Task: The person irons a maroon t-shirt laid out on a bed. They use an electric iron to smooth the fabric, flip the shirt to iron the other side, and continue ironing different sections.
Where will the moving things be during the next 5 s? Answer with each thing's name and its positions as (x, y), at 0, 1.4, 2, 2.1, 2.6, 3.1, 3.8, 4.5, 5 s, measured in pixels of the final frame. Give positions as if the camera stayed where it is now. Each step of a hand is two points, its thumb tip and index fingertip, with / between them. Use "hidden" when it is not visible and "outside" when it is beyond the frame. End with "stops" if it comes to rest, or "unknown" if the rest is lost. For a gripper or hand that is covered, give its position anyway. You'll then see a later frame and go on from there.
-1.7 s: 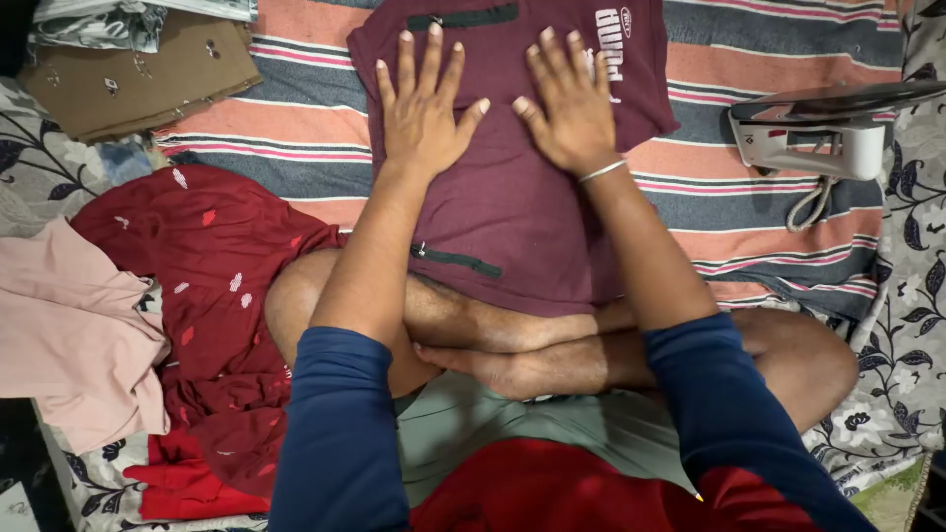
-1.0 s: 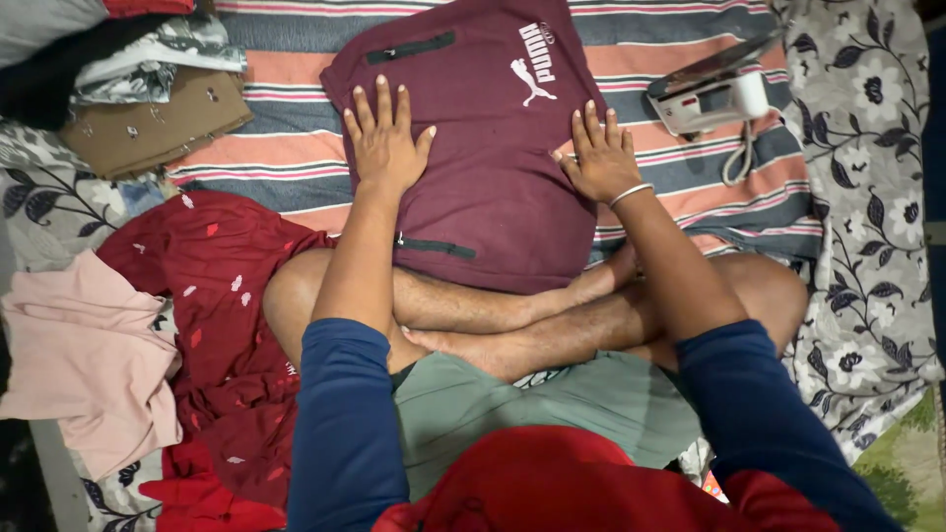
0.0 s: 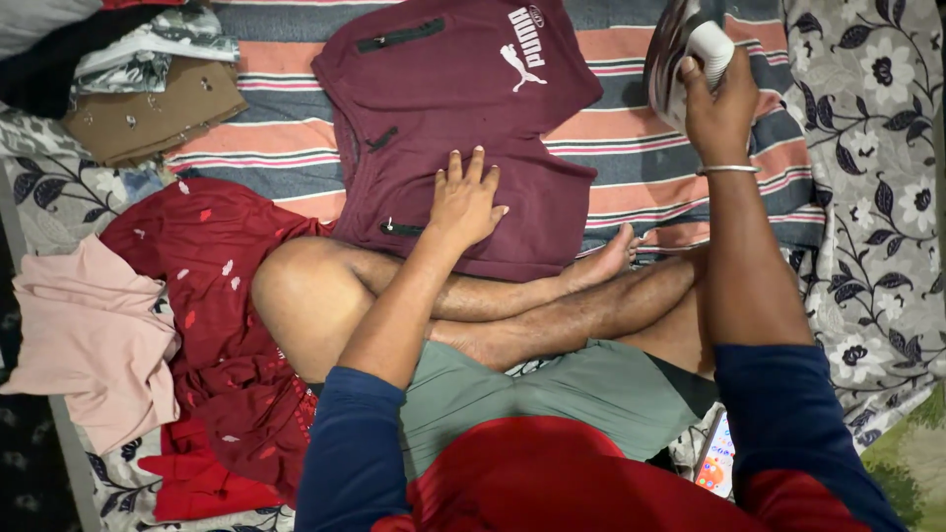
white and chrome electric iron: (686, 62) (544, 26) (585, 53) (588, 61) (597, 111) (548, 102) (451, 74) (406, 113) (422, 85)
left hand: (504, 211)/(495, 166) (453, 145)/(421, 132) (454, 144)/(422, 128) (455, 145)/(423, 130) (433, 145)/(406, 131) (385, 117)/(361, 119) (362, 118)/(351, 118) (355, 131)/(349, 125) (359, 129)/(352, 126)
right hand: (689, 67)/(706, 47) outside (587, 18)/(616, 10) (595, 30)/(624, 19) (585, 93)/(616, 72) (549, 102)/(566, 78) (445, 67)/(458, 39) (408, 116)/(418, 88) (424, 78)/(437, 55)

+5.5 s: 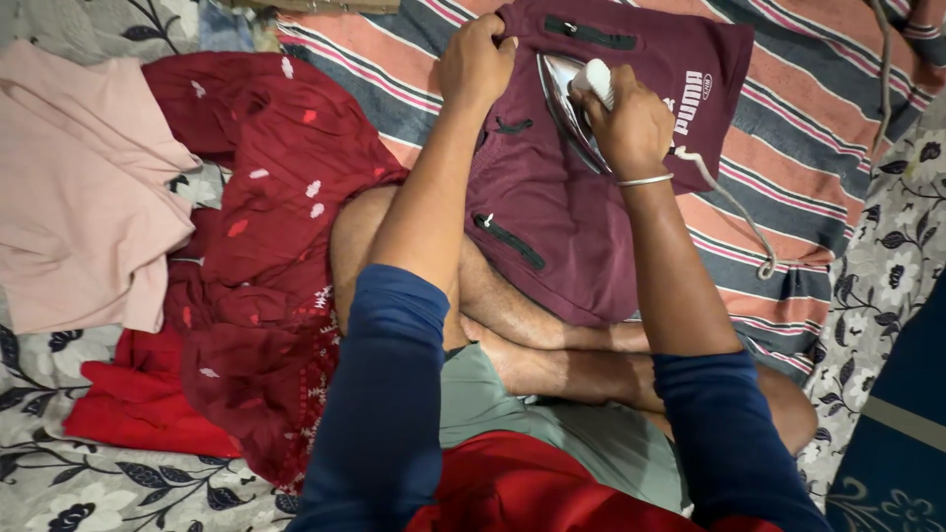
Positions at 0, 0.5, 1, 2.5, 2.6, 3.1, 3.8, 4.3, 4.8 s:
white and chrome electric iron: (582, 103) (545, 69) (626, 112) (735, 111) (735, 121) (725, 176) (692, 180) (634, 150) (565, 119)
left hand: (513, 38)/(500, 35) (504, 48)/(486, 33) (502, 57)/(486, 36) (553, 110)/(558, 55) (553, 111)/(559, 56) (552, 114)/(555, 56) (547, 115)/(549, 54) (526, 127)/(537, 49) (518, 61)/(510, 26)
right hand: (582, 92)/(610, 81) (544, 54)/(578, 49) (624, 94)/(661, 92) (759, 68)/(794, 67) (753, 79)/(785, 86) (735, 153)/(768, 156) (680, 176)/(718, 165) (628, 156)/(661, 137) (557, 122)/(594, 103)

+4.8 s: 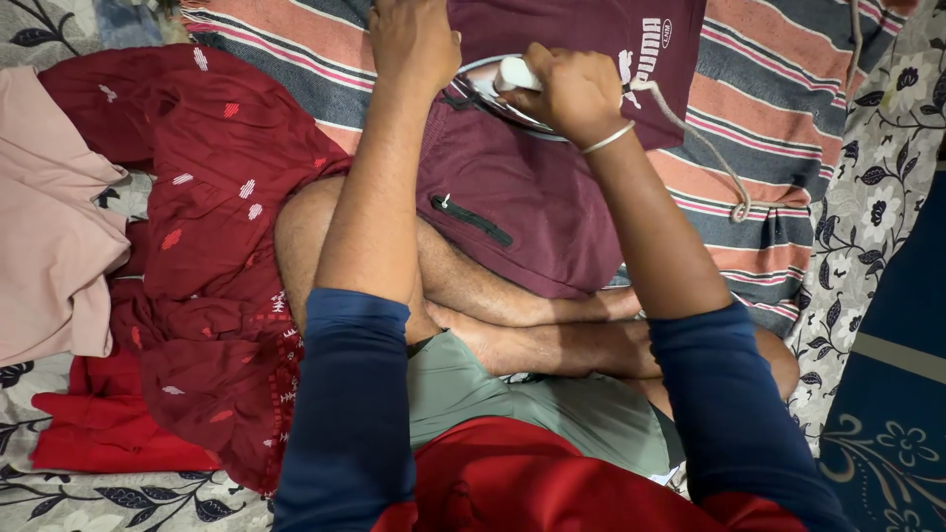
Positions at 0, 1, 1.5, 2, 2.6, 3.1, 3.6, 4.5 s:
white and chrome electric iron: (510, 92) (536, 73) (590, 89) (662, 114) (676, 65) (679, 74) (681, 82) (653, 146)
left hand: (455, 34)/outside (455, 53)/outside (453, 55)/(431, 4) (461, 58)/outside (499, 80)/(495, 11) (499, 82)/(496, 14) (499, 84)/(496, 18) (488, 91)/(484, 24)
right hand: (502, 96)/(537, 72) (526, 58)/(569, 47) (580, 74)/(629, 66) (657, 93)/(705, 94) (693, 23)/(731, 23) unknown

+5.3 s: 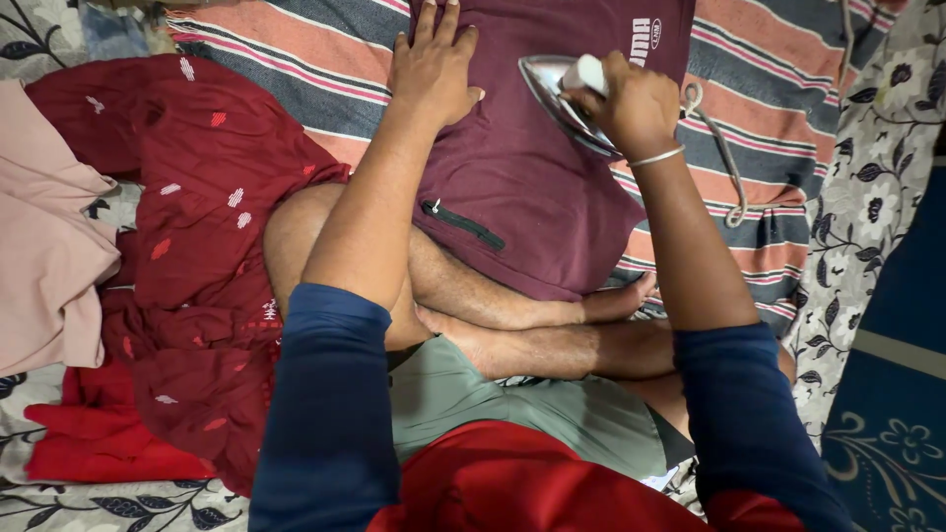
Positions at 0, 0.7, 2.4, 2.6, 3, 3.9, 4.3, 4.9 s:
white and chrome electric iron: (575, 98) (609, 67) (674, 97) (682, 109) (678, 134) (533, 110) (515, 97) (596, 111)
left hand: (478, 96)/(472, 27) (483, 94)/(477, 25) (485, 95)/(479, 27) (483, 100)/(480, 31) (482, 103)/(475, 35) (468, 36)/outside (464, 23)/outside (470, 30)/outside
right hand: (566, 94)/(611, 79) (620, 20)/(648, 30) (707, 46)/(725, 57) (703, 75)/(732, 79) (687, 114)/(719, 123) (522, 112)/(562, 94) (503, 98)/(544, 82) (593, 101)/(627, 91)

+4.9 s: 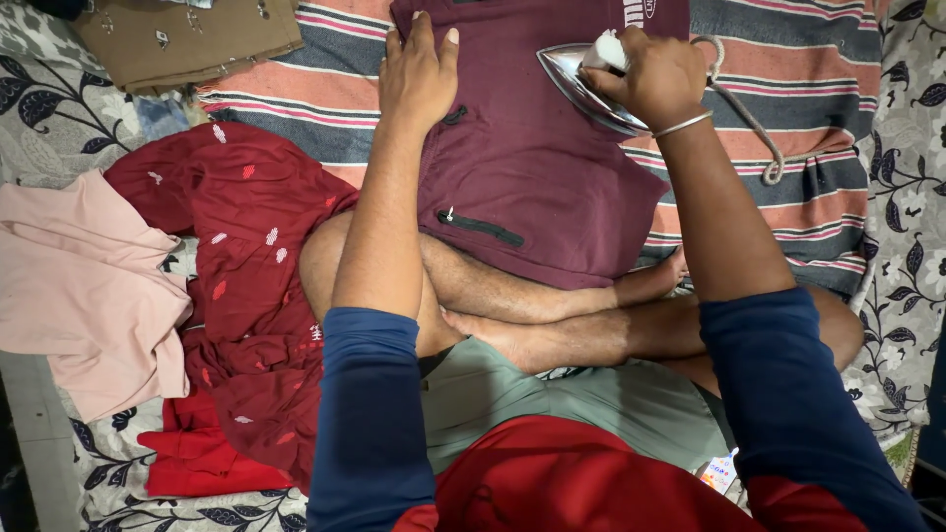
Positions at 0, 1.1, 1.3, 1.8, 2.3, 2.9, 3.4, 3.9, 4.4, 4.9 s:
white and chrome electric iron: (594, 83) hidden hidden (665, 61) (676, 81) (623, 116) (579, 74) (539, 95) (484, 81) (476, 74)
left hand: (453, 36)/(420, 10) (458, 43)/(425, 14) (458, 42)/(425, 15) (459, 41)/(425, 13) (459, 44)/(424, 13) (458, 41)/(424, 13) (456, 42)/(422, 14) (455, 37)/(421, 10) outside outside/(411, 17)

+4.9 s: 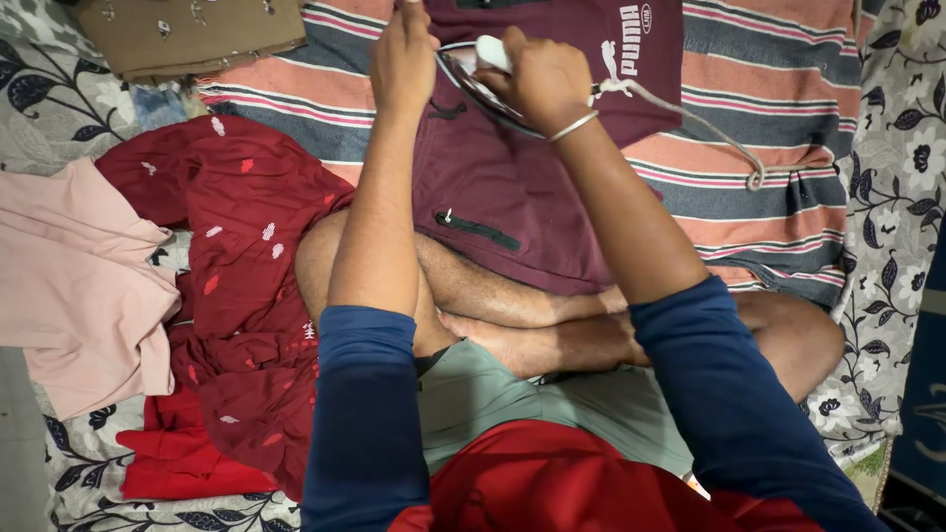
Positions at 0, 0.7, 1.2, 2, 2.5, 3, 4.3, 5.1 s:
white and chrome electric iron: (488, 77) (583, 72) (630, 78) (694, 110) (732, 146) (781, 128) (806, 123) (812, 137)
maroon Puma shorts: (525, 145) (525, 145) (525, 145) (525, 145) (525, 145) (525, 145) (556, 124) (561, 123)
left hand: outside/(425, 19) outside/(431, 32) (423, 1)/(433, 39) (442, 16)/(441, 34) (440, 30)/(436, 47) (423, 36)/(420, 56) (437, 110)/(398, 106) (438, 121)/(426, 112)
right hand: (479, 74)/(515, 56) (574, 50)/(621, 46) (629, 52)/(674, 46) (698, 78)/(736, 80) (738, 120)/(783, 101) (811, 109)/(827, 110) (803, 134)/(888, 132) (582, 244)/(587, 233)

